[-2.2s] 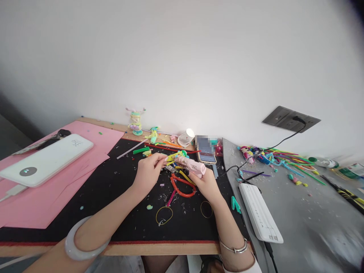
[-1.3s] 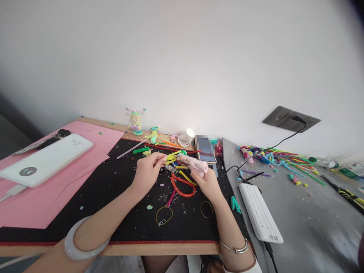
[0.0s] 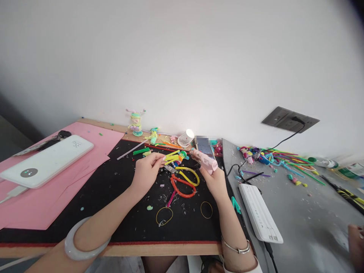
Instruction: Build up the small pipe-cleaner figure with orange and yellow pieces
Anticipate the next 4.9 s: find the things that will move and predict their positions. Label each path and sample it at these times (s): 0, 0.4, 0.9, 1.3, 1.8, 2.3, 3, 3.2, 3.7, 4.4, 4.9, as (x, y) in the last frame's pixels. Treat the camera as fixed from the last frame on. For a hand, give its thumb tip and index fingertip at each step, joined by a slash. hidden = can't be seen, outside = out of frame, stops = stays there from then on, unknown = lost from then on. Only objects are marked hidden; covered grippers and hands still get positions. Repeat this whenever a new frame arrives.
pink hot glue gun: (205, 161) (232, 158) (230, 162) (232, 167) stops
folded yellow pipe-cleaner piece: (171, 158) (172, 158) (174, 158) (175, 159) (179, 163) (182, 166) (179, 172) stops
left hand: (164, 158)/(166, 159) (165, 158)/(165, 158) (167, 159)/(166, 159) (169, 159)/(168, 159) (174, 162)/(173, 163) (177, 170)/(177, 172) (175, 169)/(171, 180) (176, 170)/(172, 179) stops
right hand: (201, 167)/(199, 158) (229, 166)/(234, 160) (232, 171)/(238, 162) (206, 162)/(206, 156) (186, 168)/(182, 169) (186, 167)/(186, 171) (182, 171)/(183, 177) stops

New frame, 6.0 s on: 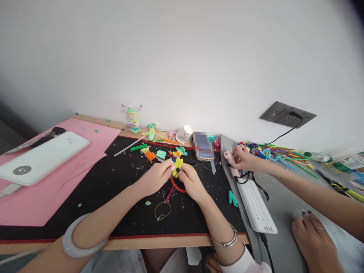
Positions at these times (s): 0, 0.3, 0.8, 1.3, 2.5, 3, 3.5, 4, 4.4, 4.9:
folded yellow pipe-cleaner piece: (177, 167) (178, 166) (178, 165) (178, 165) (184, 155) (182, 158) (181, 159) (180, 159) (180, 158) (177, 155)
left hand: (175, 167)/(171, 175) (174, 166)/(170, 174) (175, 168)/(170, 175) (175, 168)/(169, 176) (179, 159)/(176, 165) (178, 161)/(175, 168) (178, 159)/(175, 166) (178, 159)/(175, 166) (178, 159)/(174, 166) (173, 155)/(171, 161)
right hand: (178, 170)/(177, 176) (178, 170)/(176, 174) (179, 169)/(177, 174) (179, 170)/(179, 177) (184, 160)/(179, 162) (182, 163)/(178, 165) (181, 163)/(177, 167) (180, 164)/(177, 167) (180, 164)/(176, 166) (187, 160)/(185, 165)

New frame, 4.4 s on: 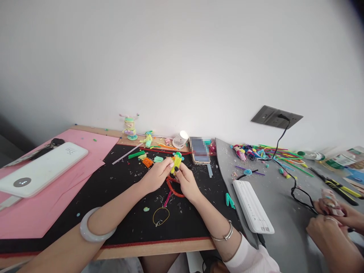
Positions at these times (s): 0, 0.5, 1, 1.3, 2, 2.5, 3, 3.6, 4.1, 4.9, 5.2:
folded yellow pipe-cleaner piece: (176, 163) (173, 160) (167, 156) (166, 155) (84, 110) (6, 113) (125, 133) (176, 160) (177, 162) (178, 157) (178, 157)
smartphone with lit screen: (200, 150) (200, 150) (196, 145) (196, 145) (148, 152) (105, 144) (104, 148) stops
left hand: (174, 164)/(171, 171) (169, 160)/(168, 167) (163, 157)/(163, 163) (162, 156)/(162, 162) (80, 114)/(87, 126) (0, 116)/(16, 130) (120, 134)/(121, 145) (173, 161)/(173, 167) (172, 163)/(172, 169) (173, 163)/(173, 168) (173, 164)/(173, 165)
right hand: (176, 168)/(172, 171) (183, 164)/(181, 169) (195, 156)/(206, 145) (192, 156)/(204, 145) (150, 172)/(160, 150) (91, 159)/(110, 143) (151, 159)/(149, 164) (178, 161)/(176, 167) (180, 162)/(180, 169) (179, 162)/(177, 167) (179, 162)/(177, 167)

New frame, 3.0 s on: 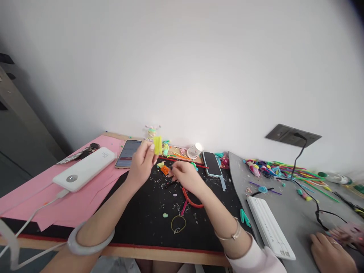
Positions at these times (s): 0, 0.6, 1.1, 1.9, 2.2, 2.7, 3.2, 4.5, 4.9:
folded yellow pipe-cleaner piece: (158, 145) (194, 171) (195, 172) (196, 168) (196, 168) (197, 169) (191, 174) (193, 173) (182, 159)
left hand: (154, 146)/(154, 154) (191, 172)/(190, 177) (191, 173)/(191, 179) (192, 174)/(191, 178) (191, 174)/(191, 175) (190, 172)/(189, 169) (190, 171)/(188, 170) (191, 178)/(184, 172) (180, 163)/(172, 161)
right hand: (173, 168)/(171, 173) (195, 172)/(193, 177) (197, 173)/(196, 180) (196, 173)/(194, 177) (196, 173)/(194, 178) (198, 174)/(197, 178) (196, 179)/(195, 182) (202, 171)/(201, 173) (215, 167)/(209, 162)

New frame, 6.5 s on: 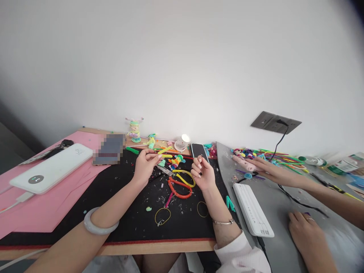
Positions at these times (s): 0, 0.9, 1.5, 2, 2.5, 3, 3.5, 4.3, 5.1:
pink hot glue gun: (245, 163) (230, 159) (230, 166) (225, 159) (217, 149) (188, 161) stops
right hand: (201, 157)/(202, 163) (226, 159)/(236, 152) (237, 174)/(240, 166) unknown

